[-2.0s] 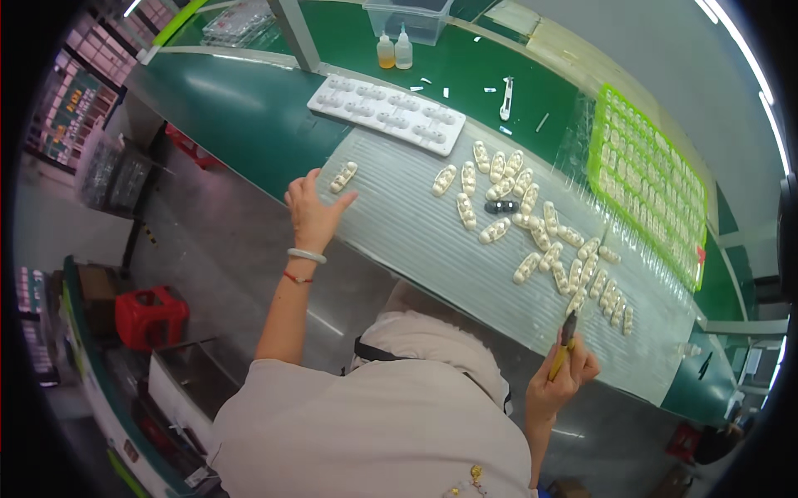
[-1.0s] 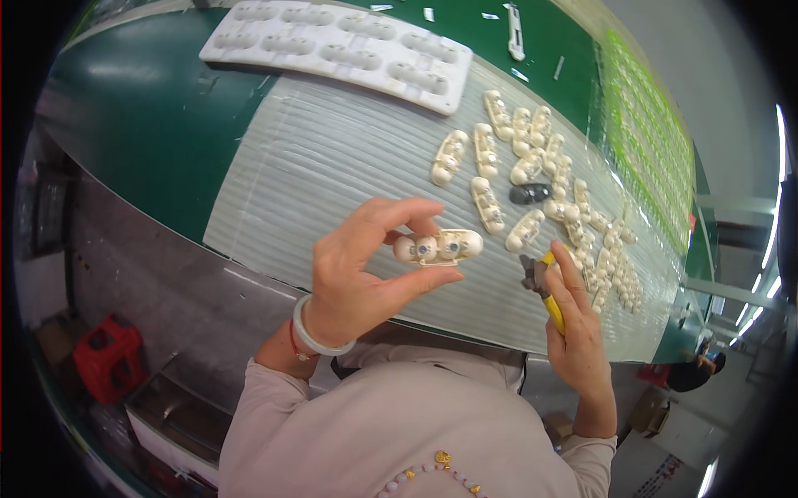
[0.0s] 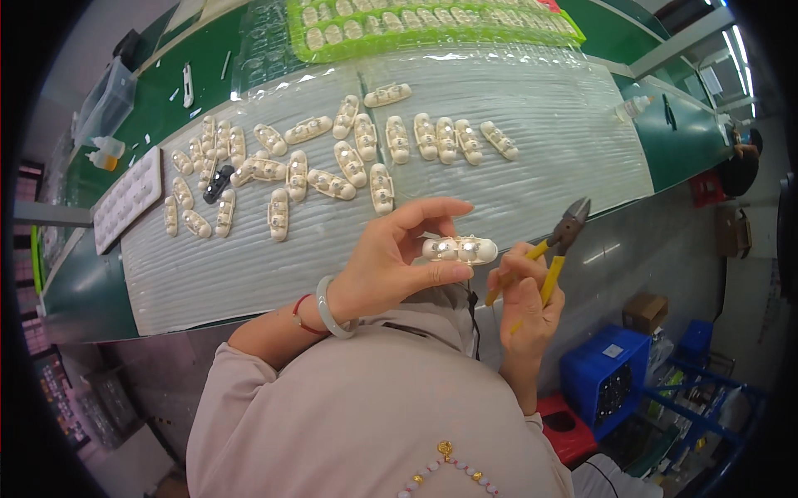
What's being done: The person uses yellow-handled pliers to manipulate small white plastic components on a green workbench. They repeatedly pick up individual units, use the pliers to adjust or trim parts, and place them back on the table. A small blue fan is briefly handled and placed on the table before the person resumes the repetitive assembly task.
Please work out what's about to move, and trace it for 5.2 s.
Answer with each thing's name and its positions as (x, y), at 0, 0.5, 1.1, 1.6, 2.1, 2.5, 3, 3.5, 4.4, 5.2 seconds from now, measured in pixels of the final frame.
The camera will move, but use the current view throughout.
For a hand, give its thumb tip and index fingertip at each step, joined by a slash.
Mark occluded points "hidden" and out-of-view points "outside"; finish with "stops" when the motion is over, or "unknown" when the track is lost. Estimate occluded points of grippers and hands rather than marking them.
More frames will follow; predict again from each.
white oblong plastic component: (459, 250) (477, 239) (465, 280) (261, 330) (246, 324) (243, 272) (223, 223) (230, 227) (235, 220) (249, 222)
yellow-handled pliers: (554, 245) (537, 206) (498, 207) (371, 305) (325, 309) (312, 269) (318, 237) (313, 237) (320, 237) (326, 242)
left hand: (463, 275)/(468, 211) (481, 265)/(495, 200) (458, 279)/(477, 263) (288, 343)/(264, 296) (285, 324)/(241, 313) (269, 271)/(245, 255) (253, 241)/(221, 212) (261, 241)/(227, 213) (259, 245)/(238, 203) (272, 250)/(257, 198)
right hand: (518, 280)/(509, 259) (507, 245)/(495, 244) (491, 255)/(474, 253) (420, 324)/(401, 299) (370, 329)/(364, 314) (353, 301)/(345, 284) (350, 269)/(315, 233) (356, 261)/(315, 230) (357, 258)/(329, 221) (363, 256)/(335, 221)

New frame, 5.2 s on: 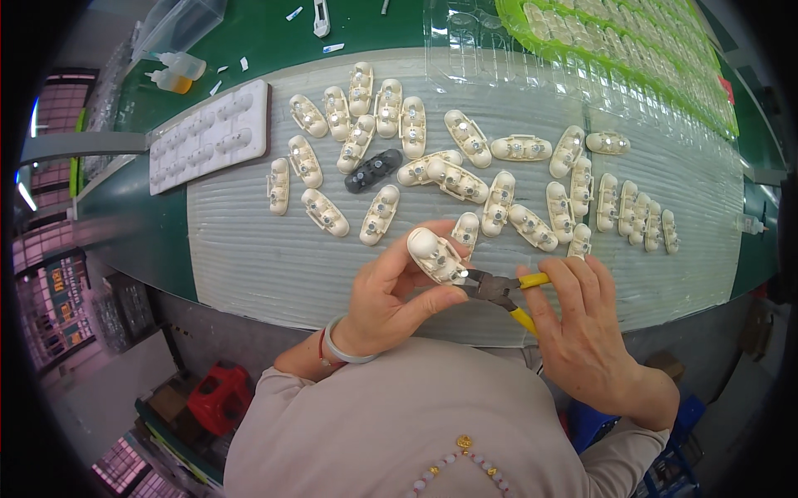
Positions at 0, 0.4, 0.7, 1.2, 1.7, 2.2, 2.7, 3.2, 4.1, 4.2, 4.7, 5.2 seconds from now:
white oblong plastic component: (436, 258) (434, 262) (434, 265) (441, 264) (446, 266) (448, 266) (403, 278) (393, 268) (408, 276) (411, 275) (420, 282) (417, 279)
yellow-handled pliers: (510, 294) (501, 299) (502, 298) (505, 303) (501, 312) (505, 314) (470, 314) (457, 308) (471, 308) (472, 309) (476, 317) (487, 312)
left hand: (455, 297)/(444, 219) (458, 307)/(435, 217) (461, 306)/(448, 238) (465, 303)/(457, 240) (465, 307)/(460, 243) (467, 307)/(463, 248) (356, 253)/(412, 249) (345, 230)/(397, 239) (382, 242)/(415, 254) (385, 243)/(415, 254) (401, 244)/(427, 261) (393, 236)/(425, 260)
right hand: (544, 322)/(533, 280) (531, 336)/(512, 294) (527, 333)/(515, 293) (522, 329)/(516, 305) (521, 341)/(507, 316) (520, 341)/(509, 317) (495, 343)/(481, 318) (481, 342)/(461, 305) (497, 336)/(495, 310) (495, 334)/(497, 315) (496, 347)/(498, 334) (514, 342)/(501, 317)

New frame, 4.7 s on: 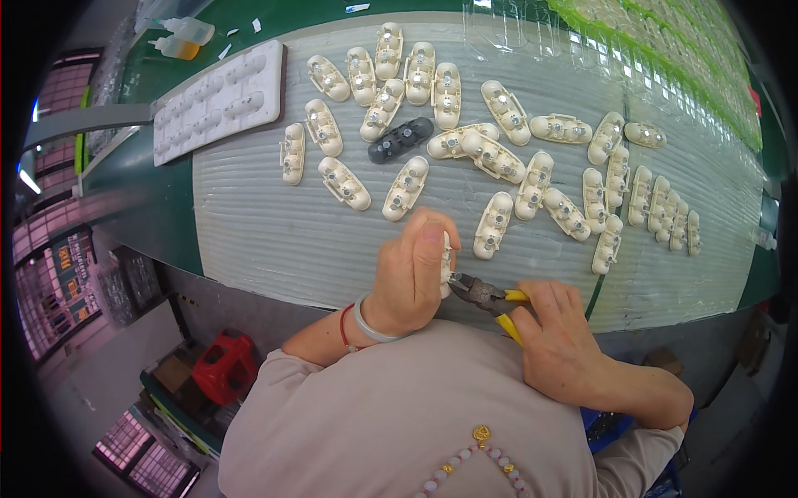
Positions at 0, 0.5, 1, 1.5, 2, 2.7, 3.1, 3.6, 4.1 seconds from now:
white oblong plastic component: (446, 264) (444, 261) (440, 256) (429, 252) (424, 251) (416, 237) (414, 241) (418, 247) (434, 252)
yellow-handled pliers: (499, 303) (512, 299) (516, 301) (514, 303) (519, 304) (526, 302) (508, 299) (497, 274) (500, 280)
left hand: (429, 222)/(454, 241) (421, 213)/(452, 240) (413, 205)/(450, 235) (399, 193)/(447, 232) (390, 197)/(441, 225) (370, 194)/(440, 209) (372, 204)/(438, 213) (392, 226)/(429, 197) (406, 222)/(445, 223)
right hand: (516, 336)/(520, 323) (537, 333)/(525, 305) (540, 336)/(527, 308) (528, 404)/(504, 348) (517, 395)/(517, 322) (521, 340)/(507, 309) (520, 329)/(505, 298) (537, 311)/(529, 275) (534, 310)/(534, 291)

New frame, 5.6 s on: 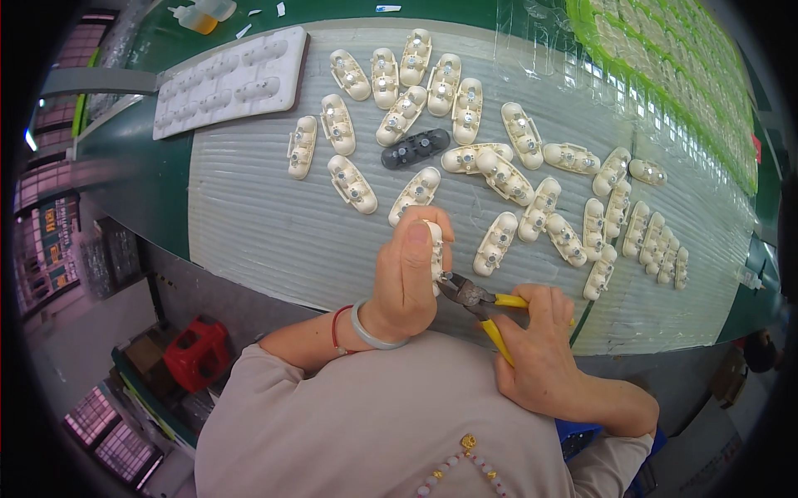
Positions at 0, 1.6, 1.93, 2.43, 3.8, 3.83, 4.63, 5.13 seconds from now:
white oblong plastic component: (436, 256) (433, 257) (435, 255) (427, 255) (388, 211) (385, 211) (424, 211) (417, 195)
yellow-handled pliers: (487, 306) (478, 311) (483, 309) (482, 315) (616, 285) (646, 285) (724, 274) (755, 344)
left hand: (416, 226)/(448, 234) (414, 227)/(450, 230) (413, 226)/(448, 228) (398, 222)/(442, 227) (366, 174)/(417, 177) (366, 174)/(416, 179) (404, 170)/(418, 222) (388, 159)/(405, 211)
right hand: (505, 349)/(492, 322) (490, 352)/(494, 344) (496, 353)/(494, 355) (507, 354)/(489, 347) (585, 316)/(610, 290) (621, 313)/(645, 287) (714, 278)/(712, 275) (748, 341)/(745, 338)

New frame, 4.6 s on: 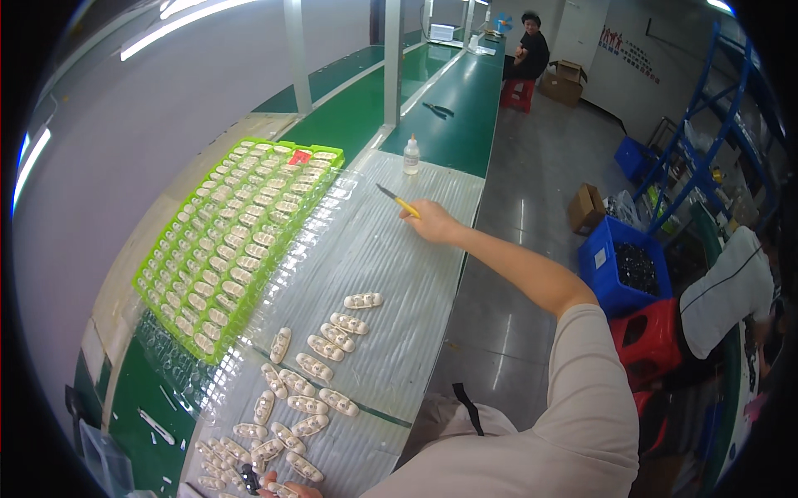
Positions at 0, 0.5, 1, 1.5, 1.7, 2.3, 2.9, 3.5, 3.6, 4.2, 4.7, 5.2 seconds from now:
white oblong plastic component: (282, 491) (277, 489) (277, 497) outside outside outside outside outside outside outside outside outside
yellow-handled pliers: (401, 203) (466, 126) (438, 202) (285, 435) (280, 454) (275, 470) (274, 474) (287, 477) (292, 479) (283, 486) (270, 476) (243, 466)
left hand: (256, 490)/(286, 495) (251, 493)/(284, 497) (265, 477)/(278, 466) outside outside outside outside (257, 492)/(278, 486) (258, 491)/(279, 484) outside outside/(275, 489) (263, 489)/(286, 488)
right hand: (403, 218)/(405, 216) (463, 141)/(464, 143) (449, 218)/(445, 213) (323, 431)/(301, 432) (317, 448)/(297, 451) (312, 462)/(304, 458) (318, 467)/(308, 466) (326, 473)/(297, 477) (332, 476)/(302, 476) (329, 482)/(308, 483) (319, 479)/(296, 477) (286, 481)/(267, 478)

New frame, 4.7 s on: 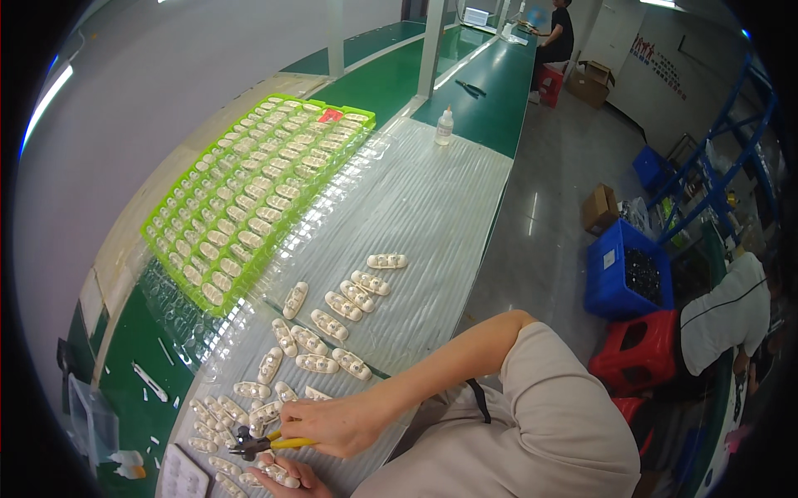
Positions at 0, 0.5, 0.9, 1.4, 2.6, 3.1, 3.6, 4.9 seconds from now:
white oblong plastic component: (279, 474) (290, 469) (283, 473) (280, 463) (282, 466) (285, 464) stops
yellow-handled pliers: (269, 442) (243, 430) (278, 435) (321, 425) (337, 439) (340, 440) (342, 431) (330, 427)
left hand: (247, 469)/(271, 457) (259, 456)/(284, 456) (256, 462)/(276, 456) (245, 464)/(270, 450) (257, 470)/(273, 448) (258, 468)/(279, 448) (259, 460)/(282, 444) (258, 458)/(282, 440)
right hand: (321, 447)/(297, 444) (288, 449)/(267, 444) (330, 440)/(302, 433) (359, 420)/(329, 417) (370, 424)/(344, 424) (375, 428)/(356, 428) (380, 419)/(362, 425) (357, 407)/(352, 417)

